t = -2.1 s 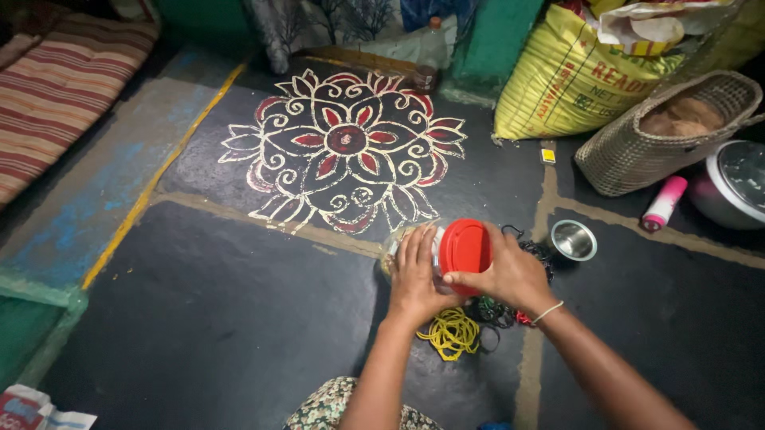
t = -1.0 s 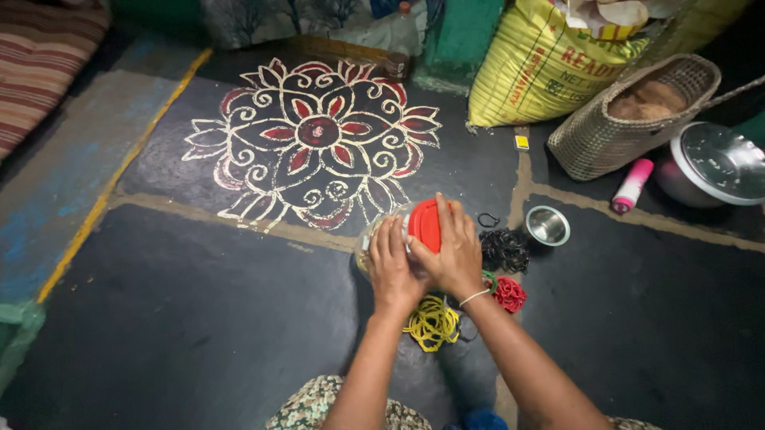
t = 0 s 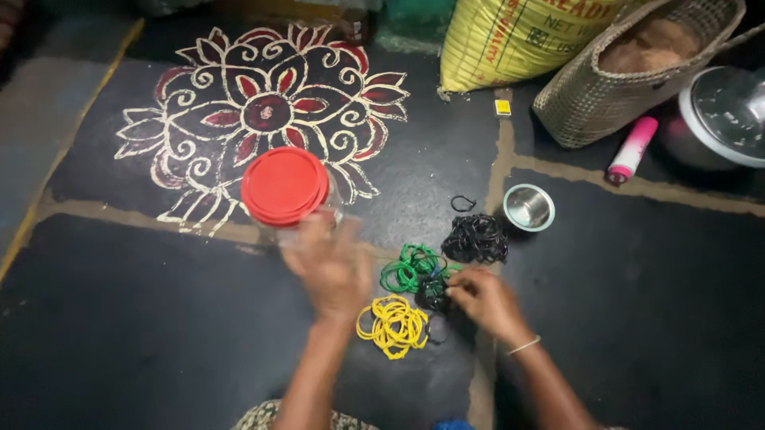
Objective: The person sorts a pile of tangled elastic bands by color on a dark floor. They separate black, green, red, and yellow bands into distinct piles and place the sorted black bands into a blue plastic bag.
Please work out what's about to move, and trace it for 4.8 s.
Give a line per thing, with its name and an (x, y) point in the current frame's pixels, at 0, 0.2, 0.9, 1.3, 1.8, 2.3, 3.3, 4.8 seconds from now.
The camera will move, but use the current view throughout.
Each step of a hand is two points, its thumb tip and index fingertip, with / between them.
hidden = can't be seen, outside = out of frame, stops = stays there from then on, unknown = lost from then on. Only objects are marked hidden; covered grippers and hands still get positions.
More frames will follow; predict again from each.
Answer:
small bunch of black elastic bands: (433, 290) (440, 289) (436, 274) (437, 272) (428, 267) (433, 265) (413, 253) (429, 262)
left hand: (363, 250)/(352, 223) (435, 289)/(428, 266) (424, 256)/(430, 250) (427, 257)/(431, 253) (417, 249)/(420, 237) (432, 265)/(429, 243) (419, 252)/(411, 229) (437, 260)/(425, 229)
right hand: (448, 291)/(452, 281) (442, 295)/(451, 283) (449, 260)/(445, 254) (457, 251)/(444, 248) (439, 266)/(435, 251) (442, 264)/(448, 253) (425, 270)/(431, 247) (451, 260)/(450, 251)

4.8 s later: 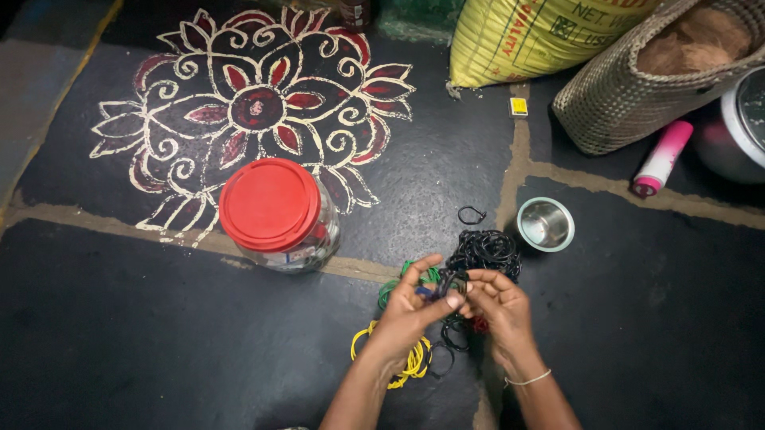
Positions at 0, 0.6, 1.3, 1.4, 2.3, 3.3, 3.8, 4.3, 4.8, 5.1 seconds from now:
small bunch of black elastic bands: (445, 285) (392, 257) (444, 290) (441, 286) (445, 295) (411, 275) (426, 281) (427, 283) (406, 268) (408, 268)
single black elastic band: (440, 360) (440, 360) (440, 360) (440, 360) (440, 360) (440, 360) (440, 360) (440, 360) (440, 359) (454, 322)
left hand: (455, 297)/(441, 256) (405, 267)/(386, 239) (457, 306)/(450, 267) (448, 294)/(441, 259) (462, 308)/(454, 273) (406, 261)/(409, 249) (431, 273)/(429, 255) (447, 293)/(433, 260) (426, 278)/(403, 245) (427, 277)/(408, 244)
right hand: (470, 287)/(469, 275) (442, 319)/(447, 312) (464, 292)/(457, 292) (467, 291)/(461, 288) (467, 295)/(462, 290) (449, 326)/(441, 319) (476, 291)/(479, 286) (454, 304)/(451, 291) (444, 358)/(442, 346) (452, 333)/(453, 328)

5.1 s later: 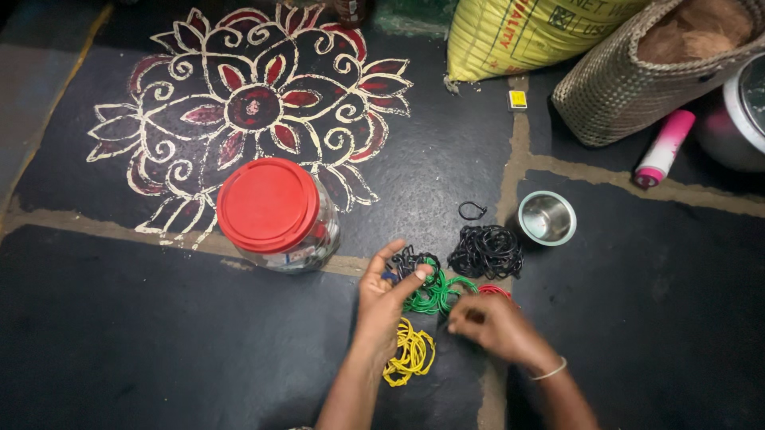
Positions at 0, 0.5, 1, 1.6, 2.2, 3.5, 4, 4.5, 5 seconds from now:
small bunch of black elastic bands: (408, 265) (436, 286) (449, 304) (454, 294) (458, 295) (451, 292) (492, 304) (562, 292) (545, 291)
single black elastic band: (455, 319) (459, 290) hidden hidden hidden hidden hidden hidden hidden
left hand: (427, 273)/(407, 241) (461, 302)/(446, 259) (460, 328)/(460, 289) (453, 304)/(444, 257) (449, 305)/(453, 256) (447, 292)/(450, 266) (499, 322)/(494, 283) (470, 419)/(471, 403) (438, 396)/(444, 385)
right hand: (453, 330)/(454, 325) (468, 291)/(469, 281) (460, 328)/(449, 289) (466, 303)/(461, 277) (459, 304)/(458, 285) (461, 295)/(456, 274) (515, 276)/(484, 291) (611, 261)/(570, 274) (562, 256)/(561, 279)

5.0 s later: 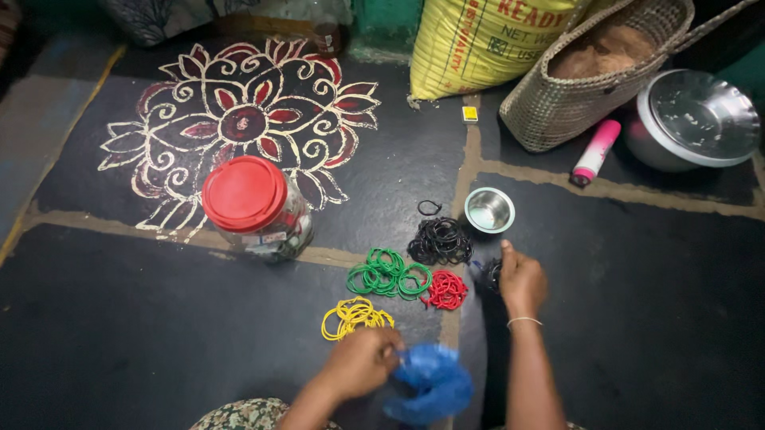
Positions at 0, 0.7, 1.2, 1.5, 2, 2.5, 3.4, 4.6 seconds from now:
blue plastic bag: (428, 385) (406, 250) (413, 258) (419, 261) (403, 270) (399, 252) (429, 281) (427, 278)
left hand: (391, 361)/(397, 353) (385, 261)/(377, 255) (349, 248)/(345, 231) (379, 262)/(374, 237) (401, 286)/(403, 257) (331, 238)/(339, 233) (376, 276)/(389, 270) (366, 274)/(374, 238)
right hand: (506, 243)/(509, 266) (417, 294)/(443, 262) (479, 243)/(473, 242) (466, 248)/(455, 249) (421, 282)/(413, 272) (457, 260)/(459, 254) (476, 254)/(471, 250) (466, 261)/(467, 252)

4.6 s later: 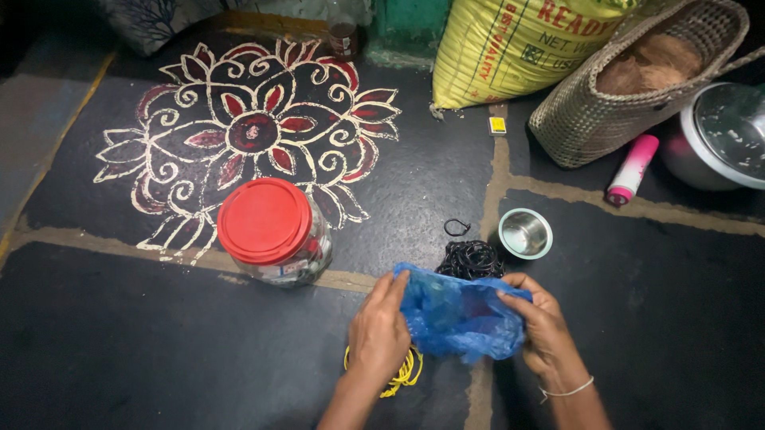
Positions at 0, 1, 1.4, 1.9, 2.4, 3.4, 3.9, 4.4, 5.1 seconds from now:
small bunch of black elastic bands: hidden hidden hidden hidden (522, 299) (536, 292) (392, 266) (371, 231) (370, 227)
blue plastic bag: (460, 315) (463, 314) (467, 314) (466, 321) (366, 257) (372, 255) (371, 249) (361, 232) (371, 229)
small knotted black elastic band: hidden hidden hidden hidden hidden hidden (503, 300) (503, 300) (529, 306)
left hand: (393, 312)/(402, 272) (382, 308)/(379, 290) (429, 313)/(420, 299) (416, 333)/(428, 302) (350, 291)/(332, 253) (359, 291)/(341, 253) (363, 289)/(341, 244) (360, 284)/(323, 235) (389, 295)/(373, 256)
right hand: (502, 294)/(502, 284) (550, 285)/(538, 277) (531, 283)/(520, 278) (509, 292)/(497, 281) (513, 318)/(533, 276) (515, 304)/(520, 285) (390, 257)/(389, 245) (380, 208)/(391, 200) (544, 300)/(537, 294)

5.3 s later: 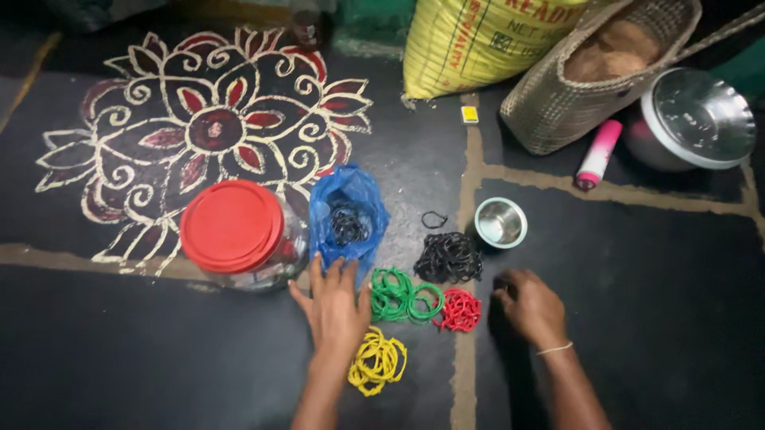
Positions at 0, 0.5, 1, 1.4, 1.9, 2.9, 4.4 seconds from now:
small knotted black elastic band: (502, 288) (464, 281) hidden hidden hidden hidden hidden
left hand: (367, 288)/(351, 262) (437, 313)/(431, 291) (377, 275)/(343, 237) (412, 297)/(409, 272) (422, 296)/(421, 274) (420, 299)/(421, 277) (421, 297)/(427, 294)
right hand: (499, 295)/(506, 278) (472, 284)/(470, 279) (457, 279)/(457, 260) (466, 271)/(466, 252) (460, 271)/(469, 260) (478, 254)/(492, 226) (443, 279)/(438, 272)

